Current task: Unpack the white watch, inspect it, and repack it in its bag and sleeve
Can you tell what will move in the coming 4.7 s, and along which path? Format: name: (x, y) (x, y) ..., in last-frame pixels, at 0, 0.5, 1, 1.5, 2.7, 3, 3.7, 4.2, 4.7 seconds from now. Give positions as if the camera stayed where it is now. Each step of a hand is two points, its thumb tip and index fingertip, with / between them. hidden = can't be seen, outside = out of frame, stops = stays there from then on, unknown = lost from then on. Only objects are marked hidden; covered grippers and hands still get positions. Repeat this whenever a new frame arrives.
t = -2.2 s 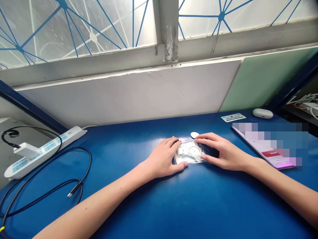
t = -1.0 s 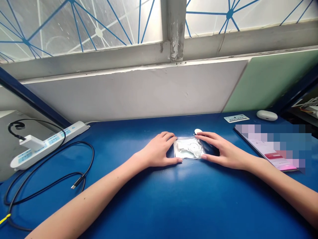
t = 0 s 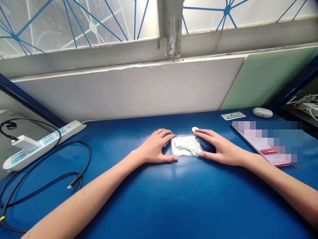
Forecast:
clear plastic bag with white label sleeve and round tag: (186, 146) (186, 145) (186, 145) (186, 145) (191, 144) (193, 145) (189, 147) stops
left hand: (178, 162)/(178, 137) (177, 159)/(177, 138) (178, 159)/(178, 137) (177, 159)/(178, 138) (177, 156)/(176, 128) (182, 159)/(180, 130) (182, 161)/(180, 140) stops

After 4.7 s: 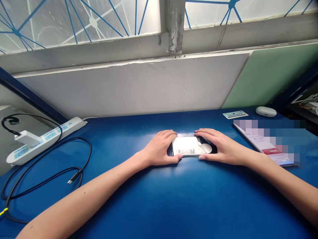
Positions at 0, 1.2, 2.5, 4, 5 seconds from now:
right hand: (201, 158)/(194, 136) (205, 141)/(196, 132) (204, 145)/(190, 140) (202, 145)/(191, 134) (202, 143)/(198, 147)

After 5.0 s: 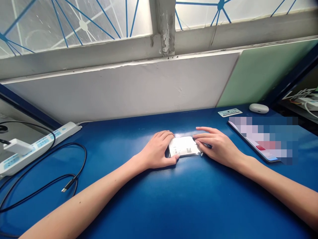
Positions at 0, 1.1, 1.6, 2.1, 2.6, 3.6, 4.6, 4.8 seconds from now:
right hand: (199, 142)/(194, 147) (197, 145)/(194, 146) (196, 148)/(189, 140) (194, 151)/(191, 149) (194, 148)/(190, 146) (200, 145)/(194, 143) (195, 151)/(192, 144) (196, 151)/(192, 145)

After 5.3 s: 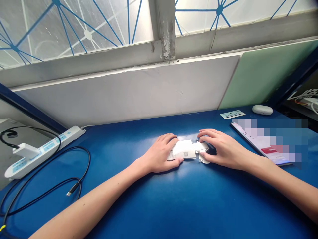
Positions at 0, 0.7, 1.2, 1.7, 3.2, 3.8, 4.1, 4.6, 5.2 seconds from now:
white wristwatch: (201, 147) (203, 146) (200, 147) (199, 142) (199, 140) (182, 122) (178, 125) stops
left hand: (182, 161)/(180, 143) (181, 160)/(180, 143) (181, 161)/(179, 143) (181, 158)/(179, 142) (181, 153)/(179, 130) (189, 144)/(196, 154) (197, 151)/(206, 156) (193, 140)/(199, 152) (186, 140)/(199, 155)
right hand: (201, 152)/(200, 146) (202, 152)/(202, 146) (198, 152)/(192, 145) (201, 147)/(197, 142) (203, 143)/(195, 136) (170, 129)/(182, 131) (169, 118)/(168, 128) (172, 122)/(162, 125) (176, 116)/(164, 122)

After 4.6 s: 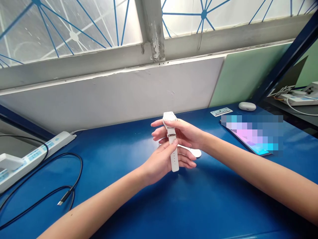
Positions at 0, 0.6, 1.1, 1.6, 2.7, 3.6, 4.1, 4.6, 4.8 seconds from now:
white wristwatch: (170, 125) (171, 124) (170, 124) (175, 134) (174, 121) (170, 128) (169, 127) (170, 129) (172, 129)
left hand: (183, 138)/(190, 149) (178, 139)/(191, 152) (175, 137)/(187, 146) (181, 140)/(186, 147) (179, 143)/(180, 131) (179, 139)/(183, 143) stops
right hand: (163, 122)/(153, 125) (167, 116)/(156, 123) (172, 115)/(157, 119) (165, 116)/(164, 122) (173, 110)/(168, 111) (166, 119)/(160, 122) (165, 120)/(155, 125) (171, 107)/(156, 118) (172, 106)/(157, 116)

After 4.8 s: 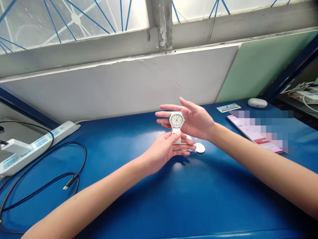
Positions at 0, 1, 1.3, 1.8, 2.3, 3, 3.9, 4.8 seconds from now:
white wristwatch: (176, 121) (179, 126) (180, 126) (180, 126) (176, 123) (184, 140) (195, 133) (193, 139)
clear plastic bag with white label sleeve and round tag: (188, 143) (188, 143) (188, 143) (188, 143) (188, 143) (185, 148) (179, 141) (179, 142)
left hand: (183, 131)/(187, 138) (186, 133)/(193, 143) (183, 134)/(191, 142) (182, 135)/(193, 143) (179, 131)/(188, 140) (182, 145)/(185, 137) (182, 150)/(179, 138) (182, 150)/(180, 138)
right hand: (179, 97)/(162, 108) (177, 99)/(160, 112) (178, 99)/(161, 113) (178, 98)/(161, 111) (175, 114)/(168, 115) (196, 144)/(185, 138) (208, 135)/(200, 133) (198, 144)/(191, 142)

